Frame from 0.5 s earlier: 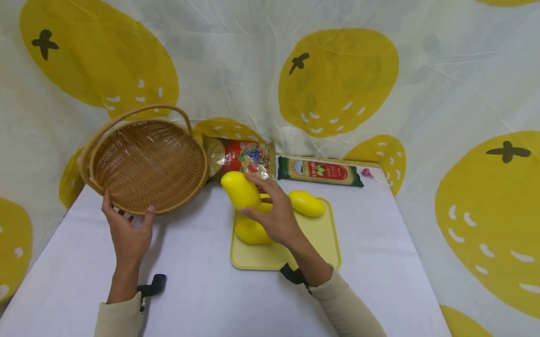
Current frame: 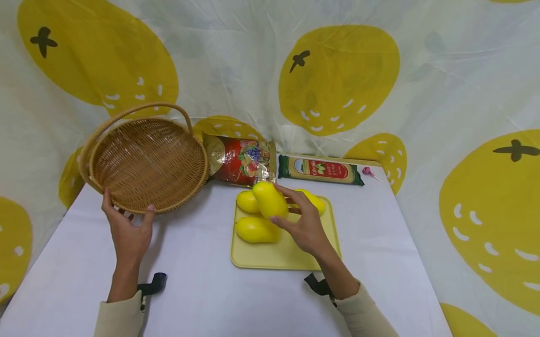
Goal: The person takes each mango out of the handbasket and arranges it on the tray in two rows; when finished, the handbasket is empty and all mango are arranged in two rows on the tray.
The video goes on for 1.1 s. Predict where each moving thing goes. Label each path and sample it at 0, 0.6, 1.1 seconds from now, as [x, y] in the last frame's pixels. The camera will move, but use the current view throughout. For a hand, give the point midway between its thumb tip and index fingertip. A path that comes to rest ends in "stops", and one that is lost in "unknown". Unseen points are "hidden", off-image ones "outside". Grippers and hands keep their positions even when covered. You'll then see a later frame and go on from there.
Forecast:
yellow mango: [270, 200] [294, 213] [301, 223]
right hand: [278, 202] [302, 215] [309, 225]

